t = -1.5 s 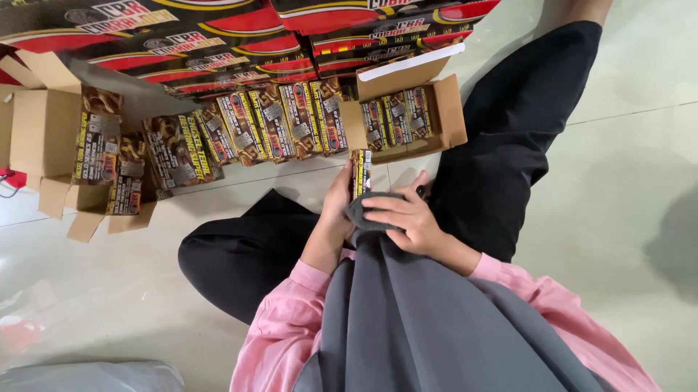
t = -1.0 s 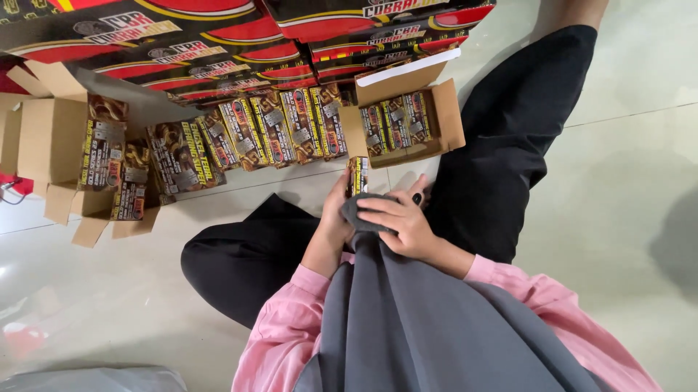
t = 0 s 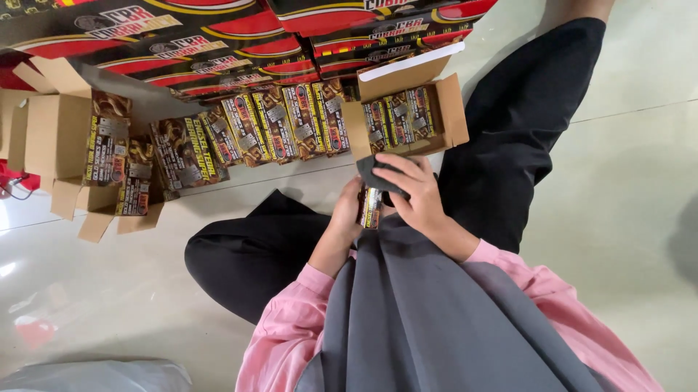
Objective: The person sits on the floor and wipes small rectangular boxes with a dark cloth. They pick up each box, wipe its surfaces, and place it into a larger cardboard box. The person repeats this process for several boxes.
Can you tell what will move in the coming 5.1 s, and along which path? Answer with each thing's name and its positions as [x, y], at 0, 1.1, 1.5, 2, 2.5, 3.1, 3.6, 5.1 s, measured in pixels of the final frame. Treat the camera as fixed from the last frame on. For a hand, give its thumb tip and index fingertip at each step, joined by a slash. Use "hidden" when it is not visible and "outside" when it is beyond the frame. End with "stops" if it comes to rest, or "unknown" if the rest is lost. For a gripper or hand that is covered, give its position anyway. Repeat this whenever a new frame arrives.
dark gray cloth: [384, 174] [396, 186] [382, 185] [385, 176] [381, 165] [373, 168] [370, 200] [402, 206]
small brown and yellow box: [371, 200] [374, 190] [370, 192] [369, 189] [369, 193] [367, 197] [356, 181] [351, 175]
left hand: [360, 171]/[376, 179] [378, 206]/[375, 168] [379, 192]/[383, 163] [369, 194]/[379, 168] [348, 159]/[367, 178] [347, 155]/[377, 161] [341, 155]/[369, 153] [333, 155]/[340, 140]
right hand: [390, 181]/[372, 170] [391, 180]/[385, 161] [385, 193]/[370, 177] [392, 180]/[375, 165] [387, 173]/[372, 156] [377, 173]/[361, 164] [376, 208]/[356, 199] [410, 201]/[398, 189]

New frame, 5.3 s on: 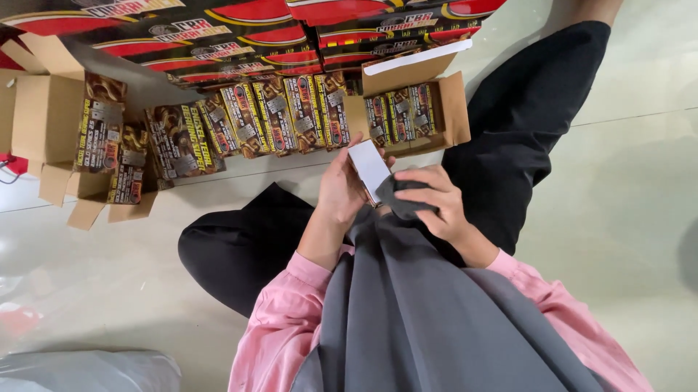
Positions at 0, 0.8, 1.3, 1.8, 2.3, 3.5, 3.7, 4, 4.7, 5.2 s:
dark gray cloth: [404, 198] [380, 209] [381, 192] [414, 205] [420, 163] [414, 160] [410, 166] [390, 175] [337, 184] [338, 192]
small brown and yellow box: [371, 172] [369, 183] [367, 182] [388, 160] [387, 117] [377, 116] [379, 122] stops
left hand: [345, 149]/[359, 134] [351, 158]/[369, 144] [351, 156]/[364, 140] [395, 145]/[383, 114] [390, 142]/[363, 102] [377, 149]/[388, 121] [385, 166]/[382, 138] [363, 181]/[357, 150] [242, 136]/[206, 134] [240, 135]/[200, 132]
right hand: [411, 206]/[396, 195] [393, 211]/[371, 212] [391, 201]/[371, 189] [390, 191]/[398, 157] [397, 137]/[403, 129] [395, 132]/[401, 131] [402, 142]/[404, 138] [388, 153]/[372, 157] [328, 165]/[325, 178] [328, 174]/[326, 185]

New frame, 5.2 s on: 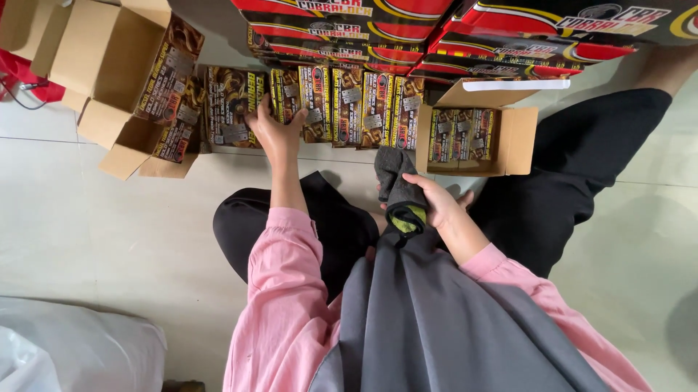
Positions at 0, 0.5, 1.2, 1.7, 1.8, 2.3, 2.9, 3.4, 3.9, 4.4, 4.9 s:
dark gray cloth: [400, 191] [411, 198] [424, 193] [427, 193] [426, 196] [421, 195] [418, 192] [423, 194] [466, 184] [466, 184] [442, 201]
small brown and yellow box: [286, 98] [286, 119] [399, 163] [394, 163] [390, 163] [338, 140] [289, 103] stops
left hand: [304, 111]/[264, 99] [285, 120]/[282, 117] [398, 172]/[388, 152] [407, 178]/[385, 155] [401, 171]/[388, 157] [329, 137]/[327, 129] [277, 110]/[273, 106] [312, 116]/[297, 91] [441, 162]/[451, 138] [398, 151]/[411, 113] [401, 151]/[407, 127]
right hand: [397, 171]/[385, 181] [411, 177]/[395, 187] [422, 186]/[425, 169] [418, 191]/[419, 174] [417, 191]/[417, 177] [416, 187]/[413, 177] [407, 185]/[408, 177] [415, 176]/[416, 174] [470, 161]/[462, 151] [477, 162]/[459, 169] [453, 176]/[445, 183]

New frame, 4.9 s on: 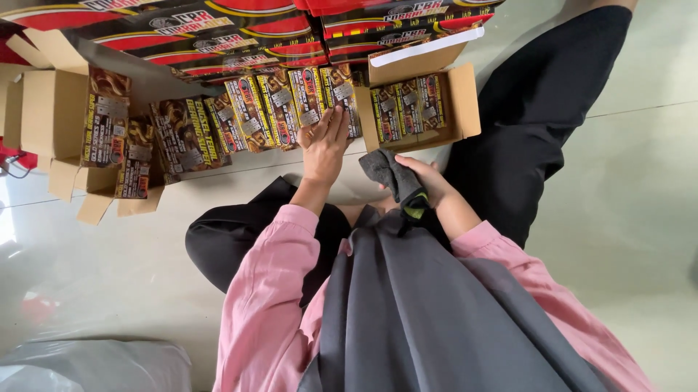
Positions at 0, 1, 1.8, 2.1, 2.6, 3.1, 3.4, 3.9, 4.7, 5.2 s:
dark gray cloth: [395, 182] [393, 194] [391, 204] [402, 197] [370, 167] [359, 199] [361, 173] [376, 170] [365, 189] [354, 166]
small brown and yellow box: [341, 101] [345, 112] [349, 185] [333, 176] [367, 193] [359, 187] [363, 192] [362, 199] [337, 177] [349, 191]
left hand: [350, 139]/[345, 115] [357, 144]/[362, 134] [312, 168]/[347, 141] [295, 157]/[331, 141] [352, 160]/[384, 167] [342, 161]/[374, 168] [345, 166]/[373, 174] [382, 181]/[381, 180] [315, 144]/[317, 143] [332, 151]/[355, 160]
right hand: [393, 156]/[399, 162] [368, 166]/[426, 167] [372, 207]/[364, 188] [392, 188]/[391, 174] [363, 173]/[362, 152] [356, 215]/[351, 194] [357, 184]/[355, 163] [365, 163]/[368, 148] [361, 198]/[362, 171] [352, 178]/[347, 153]

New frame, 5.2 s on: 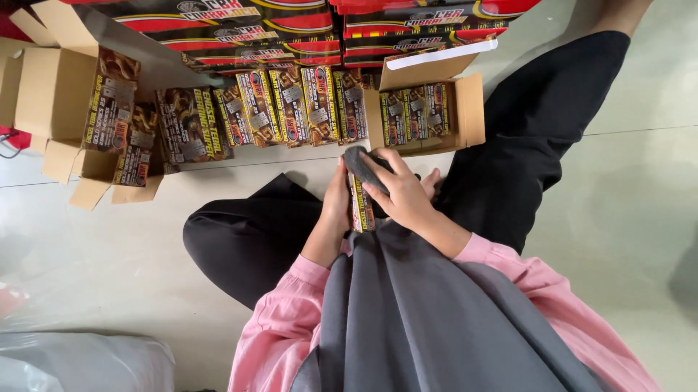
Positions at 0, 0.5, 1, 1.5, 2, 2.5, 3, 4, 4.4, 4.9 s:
dark gray cloth: [369, 171] [369, 226] [378, 218] [388, 198] [369, 181] [383, 161] [383, 159] [458, 216] [476, 178] [483, 171]
small brown and yellow box: [361, 195] [344, 183] [353, 178] [348, 179] [362, 193] [368, 196] [370, 193] [418, 160] [454, 122] [471, 109]
left hand: [346, 155]/[366, 165] [313, 159]/[361, 149] [334, 158]/[358, 149] [320, 160]/[358, 154] [336, 166]/[374, 166] [347, 165]/[380, 174] [351, 163]/[380, 175] [439, 140]/[411, 104] [446, 106]/[424, 81] [416, 129]/[432, 110]
right hand: [365, 182]/[362, 158] [368, 236]/[356, 228] [377, 221]/[365, 224] [386, 213]/[377, 195] [364, 190]/[358, 176] [373, 166]/[373, 152] [374, 160]/[376, 148] [432, 189]/[426, 166] [455, 144]/[460, 138] [472, 136]/[478, 127]

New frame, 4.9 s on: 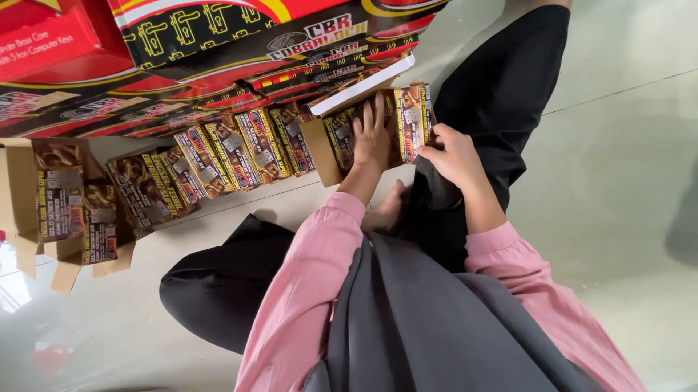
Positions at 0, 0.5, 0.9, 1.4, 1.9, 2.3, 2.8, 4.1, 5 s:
dark gray cloth: [438, 183] [441, 180] [430, 170] [430, 157] [441, 158] [433, 175] [418, 186] [427, 181] [400, 123]
small brown and yellow box: [413, 123] [420, 121] [401, 117] [396, 117] [399, 117] [398, 118] stops
left hand: [372, 146]/[384, 122] [377, 144]/[386, 91] [378, 167]/[368, 104] [373, 159]/[377, 110] [367, 146]/[385, 111] [369, 150]/[382, 121] [386, 155]/[393, 121] [391, 139]/[389, 137] [370, 191]/[362, 159]
right hand: [419, 151]/[427, 139] [426, 146]/[433, 133] [409, 142]/[417, 128] [396, 138]/[409, 120] [407, 140]/[410, 125] [402, 161]/[406, 156] [404, 157]/[414, 137] [418, 153]/[398, 154] [396, 146]/[381, 117]

